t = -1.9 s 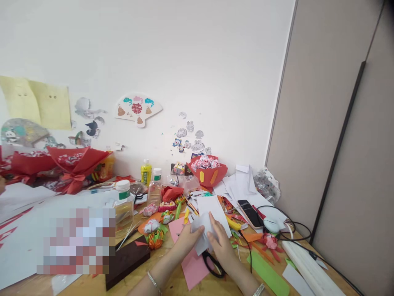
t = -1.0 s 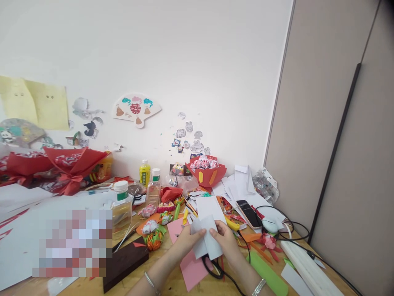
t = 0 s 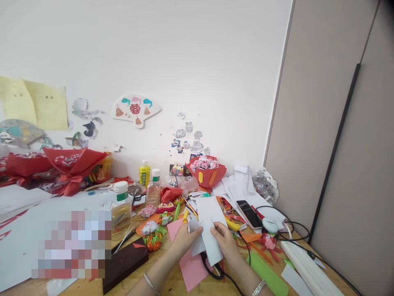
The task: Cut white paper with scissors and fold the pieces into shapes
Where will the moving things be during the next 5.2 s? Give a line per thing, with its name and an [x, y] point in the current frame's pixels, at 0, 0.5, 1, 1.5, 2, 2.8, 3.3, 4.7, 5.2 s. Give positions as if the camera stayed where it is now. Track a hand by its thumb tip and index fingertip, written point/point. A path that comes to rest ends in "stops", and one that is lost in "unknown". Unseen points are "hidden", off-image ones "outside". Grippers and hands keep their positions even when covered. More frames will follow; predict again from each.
small creased white paper: [206, 241] [208, 252] [207, 255] [202, 240] [201, 236] [210, 242] [203, 238] stops
left hand: [205, 227]/[203, 229] [205, 230]/[203, 232] [200, 232]/[200, 240] [197, 222]/[195, 229] [194, 218]/[190, 224] [209, 252]/[208, 236] [202, 225]/[203, 224] [200, 235]/[206, 224] [199, 232]/[205, 223]
right hand: [209, 228]/[209, 229] [204, 238]/[207, 242] [203, 236]/[206, 248] [206, 233]/[210, 245] [212, 229]/[211, 234] [215, 224]/[211, 227] [209, 233]/[212, 238] [213, 232]/[209, 230] [211, 236]/[207, 225]

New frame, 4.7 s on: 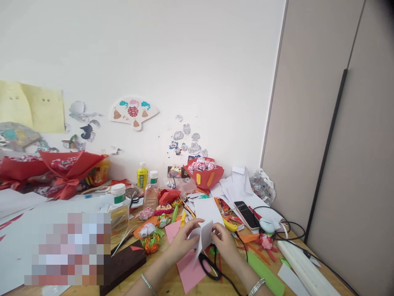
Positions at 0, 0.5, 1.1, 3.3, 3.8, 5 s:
small creased white paper: [203, 237] [203, 237] [200, 236] [196, 227] [204, 226] [206, 230]

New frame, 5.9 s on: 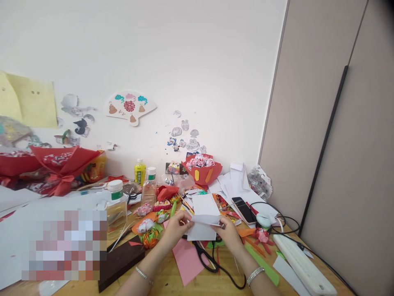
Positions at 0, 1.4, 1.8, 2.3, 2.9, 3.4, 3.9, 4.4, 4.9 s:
small creased white paper: [204, 226] [207, 225] [204, 221] [205, 223] [204, 221] [203, 221] [204, 221] stops
right hand: [211, 224]/[210, 223] [214, 218]/[213, 216] [212, 224]/[211, 215] [220, 224]/[212, 221] [218, 220]/[214, 218] [215, 221]/[215, 209] [218, 218]/[217, 217] stops

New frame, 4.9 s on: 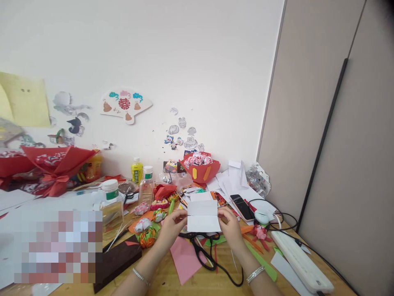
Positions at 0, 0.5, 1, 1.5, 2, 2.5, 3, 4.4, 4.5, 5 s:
small creased white paper: [203, 216] [202, 216] [202, 218] [202, 218] [203, 218] [207, 213] [200, 225] [170, 209] [170, 209] [174, 211]
left hand: [189, 218]/[191, 216] [188, 217]/[190, 216] [188, 219]/[190, 218] [189, 218]/[190, 219] [190, 217]/[190, 219] [186, 213]/[189, 202] [194, 217]/[191, 223] [169, 207]/[170, 207] stops
right hand: [218, 217]/[214, 217] [217, 218]/[213, 217] [216, 217]/[213, 217] [215, 216]/[214, 216] [214, 216]/[215, 218] [217, 215]/[213, 212] [207, 222]/[204, 219] [199, 241]/[195, 236] [205, 232]/[201, 225] [234, 213]/[238, 206]

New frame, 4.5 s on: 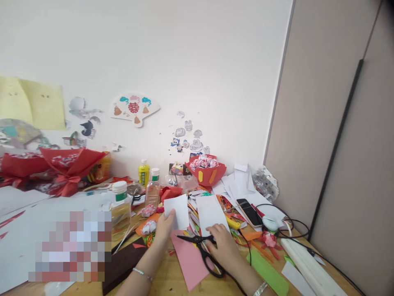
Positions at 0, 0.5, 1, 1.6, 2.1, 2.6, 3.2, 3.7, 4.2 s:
small creased white paper: [177, 212] [180, 214] [183, 215] [178, 209] [171, 206] [177, 205] [180, 206] [193, 215] [206, 230]
black scissors: [200, 243] [200, 243] [200, 243] [201, 243] [209, 225] [220, 211] [215, 222] [214, 227] [221, 254]
left hand: [176, 210]/[177, 210] [178, 211]/[179, 211] [181, 211]/[181, 214] [174, 208]/[175, 209] [167, 206]/[169, 204] [176, 207]/[175, 204] [180, 207]/[178, 210] [192, 213]/[189, 219] [203, 223]/[203, 236]
right hand: [212, 237]/[208, 230] [242, 219]/[246, 211] [241, 217]/[244, 212] [210, 261]/[207, 241] [221, 236]/[216, 223] [222, 224]/[226, 209] [222, 222]/[218, 220] [228, 230]/[216, 225] [213, 224]/[215, 234]

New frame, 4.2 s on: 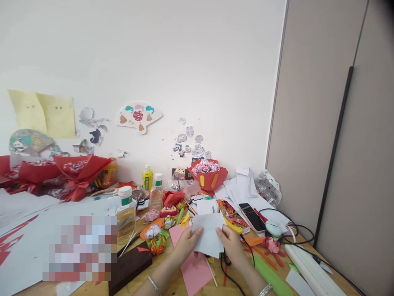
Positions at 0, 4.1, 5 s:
small creased white paper: [208, 234] [209, 187] [209, 187]
left hand: [206, 227]/[206, 240] [203, 186]/[199, 195] [203, 186]/[199, 196]

